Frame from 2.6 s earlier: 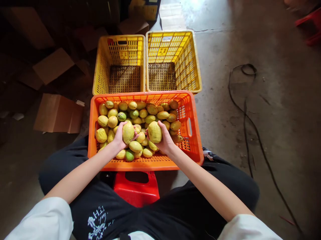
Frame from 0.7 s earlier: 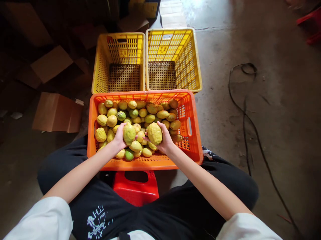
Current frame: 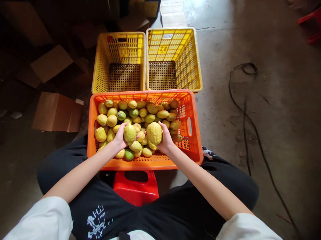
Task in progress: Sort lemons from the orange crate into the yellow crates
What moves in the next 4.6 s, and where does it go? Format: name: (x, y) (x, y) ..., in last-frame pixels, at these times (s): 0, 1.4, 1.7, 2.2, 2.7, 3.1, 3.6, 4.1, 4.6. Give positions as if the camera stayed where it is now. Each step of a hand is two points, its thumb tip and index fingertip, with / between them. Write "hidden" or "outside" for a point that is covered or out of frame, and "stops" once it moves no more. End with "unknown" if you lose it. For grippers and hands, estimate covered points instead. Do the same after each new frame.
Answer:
greenish-yellow lemon: (130, 133) (135, 129) (133, 127) (134, 128) (133, 128) (134, 129) stops
left hand: (128, 123)/(132, 123) (136, 117)/(137, 118) (135, 118)/(134, 121) (133, 118)/(138, 118) (137, 119)/(135, 121) (133, 117)/(136, 120) (134, 117)/(137, 118) (136, 118)/(136, 121) (131, 124)/(138, 120)

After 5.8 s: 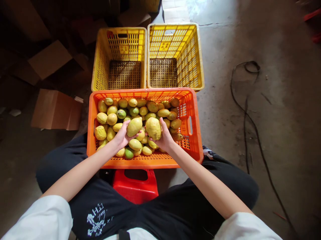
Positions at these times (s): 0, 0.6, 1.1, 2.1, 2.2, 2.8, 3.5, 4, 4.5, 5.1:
greenish-yellow lemon: (134, 127) (128, 125) (131, 128) (131, 128) (131, 129) (134, 131) (133, 131) stops
left hand: (131, 121)/(135, 120) (125, 118)/(132, 117) (127, 121)/(135, 119) (126, 119)/(134, 119) (128, 120)/(135, 118) (138, 123)/(137, 123) (135, 120)/(136, 121) (131, 121)/(136, 121) (138, 122)/(136, 124) (132, 122)/(135, 124)
right hand: (155, 115)/(148, 123) (152, 121)/(151, 120) (154, 120)/(155, 120) (156, 116)/(153, 122) (158, 114)/(151, 119) (154, 119)/(151, 120) stops

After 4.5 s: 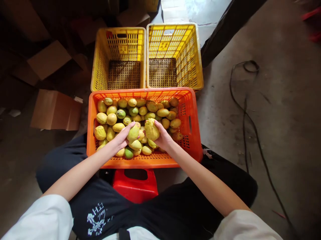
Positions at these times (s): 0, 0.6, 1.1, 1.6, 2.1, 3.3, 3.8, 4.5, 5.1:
left hand: (137, 122)/(136, 124) (132, 122)/(135, 124) (134, 122)/(135, 124) (131, 120)/(136, 120) (129, 120)/(133, 123) (135, 121)/(136, 122) (133, 123)/(137, 124) (131, 123)/(136, 122) (134, 122)/(135, 124)

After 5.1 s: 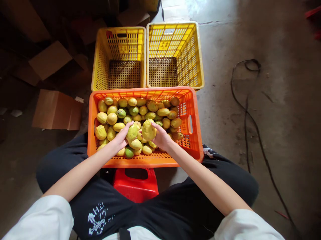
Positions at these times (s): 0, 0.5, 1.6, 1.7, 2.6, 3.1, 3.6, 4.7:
left hand: (134, 121)/(135, 123) (132, 123)/(137, 125) (128, 122)/(136, 123) (128, 121)/(137, 124) (127, 121)/(134, 124) (128, 121)/(131, 123) (125, 122)/(133, 122) (128, 121)/(132, 123)
right hand: (148, 122)/(146, 123) (148, 119)/(144, 124) (149, 122)/(148, 125) (150, 118)/(148, 124) (151, 114)/(148, 124) (154, 115)/(149, 122) (153, 114)/(147, 121) (148, 119)/(148, 122)

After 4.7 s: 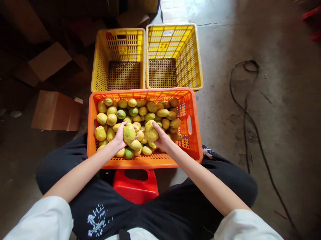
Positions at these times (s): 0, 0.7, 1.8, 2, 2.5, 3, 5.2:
greenish-yellow lemon: (129, 134) (133, 128) (134, 130) stops
left hand: (127, 122)/(132, 123) (132, 121)/(133, 118) (134, 121)/(137, 121) (131, 122)/(137, 120) (131, 122)/(137, 119) (133, 120)/(138, 120) (134, 121)/(138, 121)
right hand: (148, 120)/(147, 122) (155, 113)/(149, 119) (150, 118)/(148, 122) stops

